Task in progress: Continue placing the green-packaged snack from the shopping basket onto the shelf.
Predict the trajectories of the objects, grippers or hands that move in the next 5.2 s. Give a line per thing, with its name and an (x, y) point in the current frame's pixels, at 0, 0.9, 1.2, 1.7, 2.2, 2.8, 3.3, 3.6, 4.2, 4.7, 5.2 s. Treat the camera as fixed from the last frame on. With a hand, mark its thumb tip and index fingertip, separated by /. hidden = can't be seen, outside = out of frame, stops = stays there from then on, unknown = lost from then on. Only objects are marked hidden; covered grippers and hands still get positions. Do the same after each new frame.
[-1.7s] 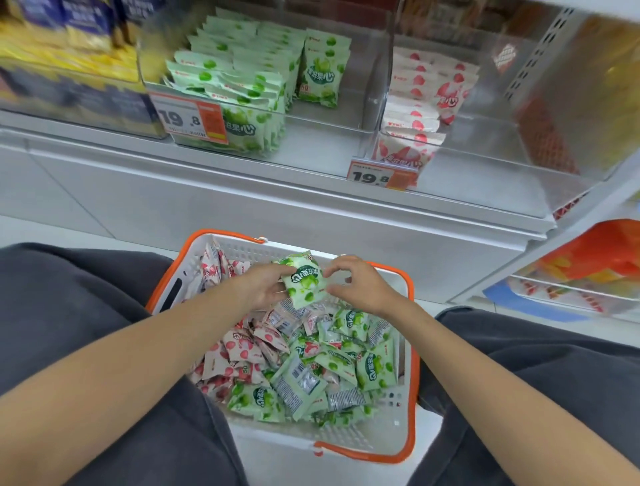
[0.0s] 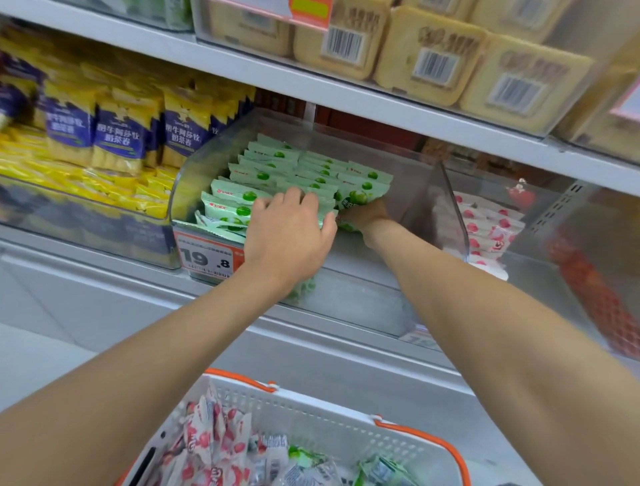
green snack packet: (358, 194) (366, 216) (366, 216) (366, 216) (366, 216) hidden hidden hidden hidden hidden hidden
green snack packet: outside outside outside outside (347, 428) (379, 209) (352, 215) (352, 213) (356, 221) stops
left hand: (329, 212)/(309, 207) (340, 338)/(340, 344) (320, 469)/(320, 475) outside (329, 350)/(331, 380) (317, 179)/(306, 207) (314, 191)/(303, 213) (313, 190)/(303, 213) (335, 282)/(337, 302) (329, 438)/(326, 454) outside/(343, 460)
right hand: (337, 211)/(366, 197) (366, 354)/(351, 347) outside outside (370, 381)/(379, 397) (377, 214)/(385, 210) (359, 209)/(391, 204) (355, 220)/(376, 212) (380, 292)/(370, 285) outside outside

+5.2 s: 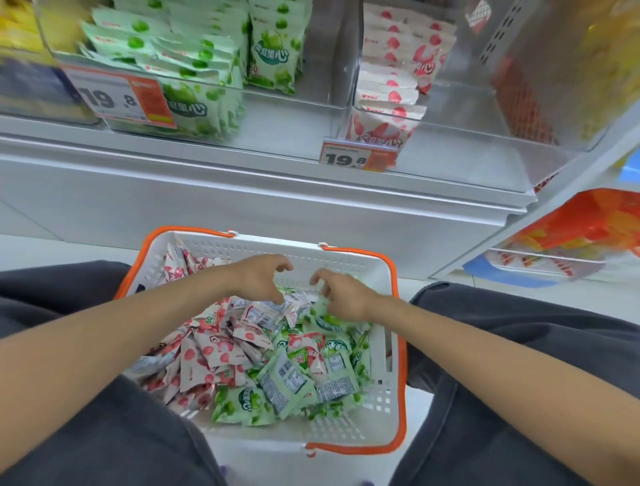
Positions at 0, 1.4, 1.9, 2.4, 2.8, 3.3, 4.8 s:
green snack packet: (326, 317) (281, 62) (279, 60) (269, 66) stops
green snack packet: (333, 310) (333, 310) (333, 310) (333, 310) (333, 310) (318, 313) (299, 14)
left hand: (285, 298)/(292, 271) (198, 59)/(201, 65) (197, 57)/(201, 60) (243, 107)/(241, 99) (251, 278)/(253, 287) (265, 293)/(265, 301) outside/(207, 3)
right hand: (335, 307)/(312, 286) (277, 62)/(293, 59) (273, 79)/(291, 57) (282, 74)/(268, 43) (332, 300)/(320, 296) (327, 308)/(338, 311) (295, 13)/outside

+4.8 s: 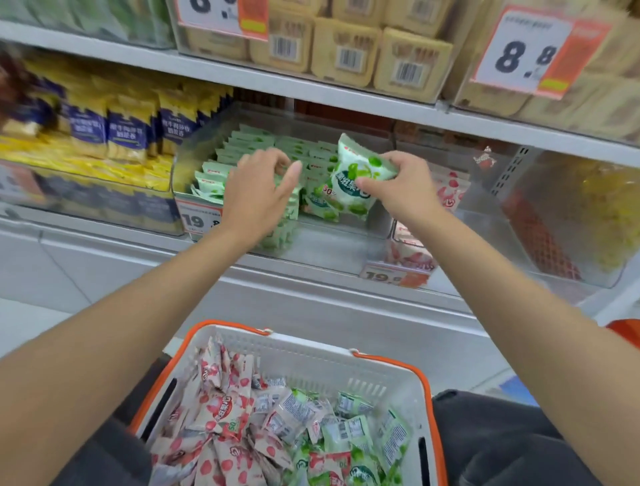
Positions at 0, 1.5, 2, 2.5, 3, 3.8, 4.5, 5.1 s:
green snack packet: (356, 178) (324, 197) stops
pink snack packet: hidden (291, 427) (287, 412) (309, 378) (397, 318) (449, 204) (443, 202) (459, 207)
left hand: (298, 161)/(289, 167) (296, 323)/(292, 332) (263, 373)/(261, 386) (315, 342)/(303, 365) (395, 287)/(387, 307) (422, 201)/(413, 189) (429, 200)/(416, 191) (421, 291)/(421, 296)
right hand: (353, 179)/(366, 162) (332, 330)/(320, 325) (305, 429)/(300, 382) (304, 369)/(317, 378) (395, 326)/(391, 312) (448, 200)/(454, 203) (447, 203)/(449, 208) (447, 305)/(440, 293)

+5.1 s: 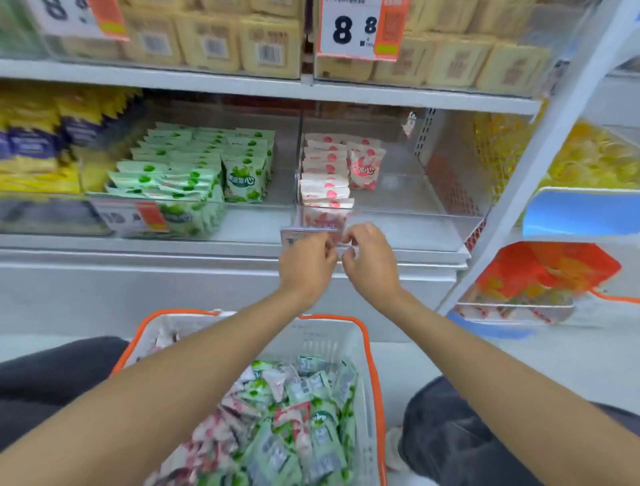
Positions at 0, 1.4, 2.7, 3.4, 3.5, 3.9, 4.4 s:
pink snack packet: (294, 424) (283, 407) (390, 162) (363, 175) stops
left hand: (329, 245)/(331, 250) (246, 375)/(251, 369) (371, 148)/(356, 181) (340, 180)/(341, 167) (340, 180)/(342, 168) (341, 179)/(343, 169) (342, 196)/(346, 196)
right hand: (354, 254)/(347, 245) (296, 419)/(303, 422) (391, 173)/(391, 169) (361, 180)/(380, 171) (360, 179)/(385, 170) (360, 181)/(383, 172) (375, 194)/(366, 191)

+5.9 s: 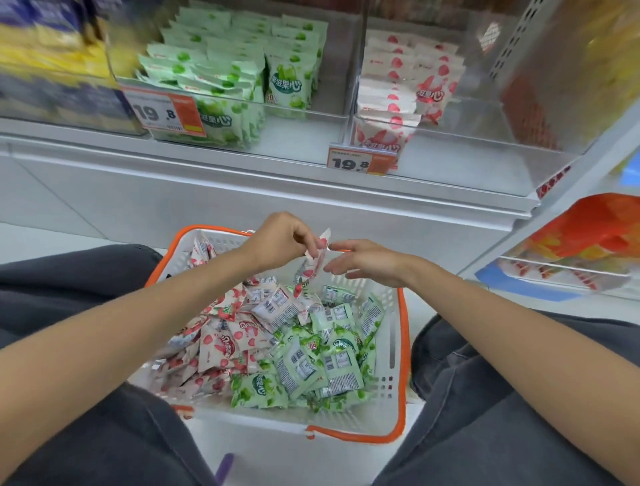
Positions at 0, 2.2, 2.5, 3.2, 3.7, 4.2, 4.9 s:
pink snack packet: (314, 261) (428, 97) (427, 100) (433, 95) stops
pink snack packet: hidden hidden hidden hidden (249, 336) (302, 286) (395, 166)
left hand: (301, 250)/(314, 256) (383, 74)/(375, 94) (383, 78)/(376, 95) (360, 142)/(357, 154) (228, 343)/(252, 326) (296, 277)/(294, 292) (390, 136)/(375, 157)
right hand: (333, 275)/(327, 251) (421, 105)/(433, 97) (409, 122)/(419, 111) (381, 157)/(381, 149) (319, 314)/(318, 317) (291, 309)/(296, 276) (390, 188)/(396, 159)

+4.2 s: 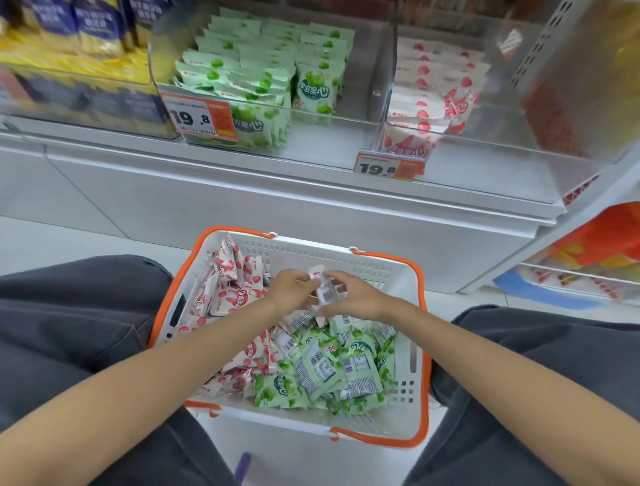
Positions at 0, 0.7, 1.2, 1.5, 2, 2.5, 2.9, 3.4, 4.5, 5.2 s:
pink snack packet: (324, 289) (424, 172) (477, 107) (449, 118) (448, 115) (460, 109) (460, 109) (460, 109) hidden hidden
pink snack packet: hidden hidden hidden hidden hidden hidden hidden (301, 293) (462, 136) (451, 125)
left hand: (319, 279)/(317, 294) (423, 142)/(405, 163) (449, 94)/(428, 112) (446, 93)/(431, 108) (446, 91)/(432, 105) (336, 230)/(333, 239) (230, 270)/(226, 258) (287, 279)/(284, 268) (451, 94)/(430, 133) (431, 106)/(433, 117)
right hand: (315, 311)/(319, 279) (421, 193)/(427, 165) (474, 125)/(484, 114) (445, 133)/(454, 122) (456, 129)/(466, 123) (387, 241)/(380, 238) (333, 319)/(329, 321) (293, 308)/(296, 278) (460, 131)/(452, 143) (444, 142)/(454, 132)

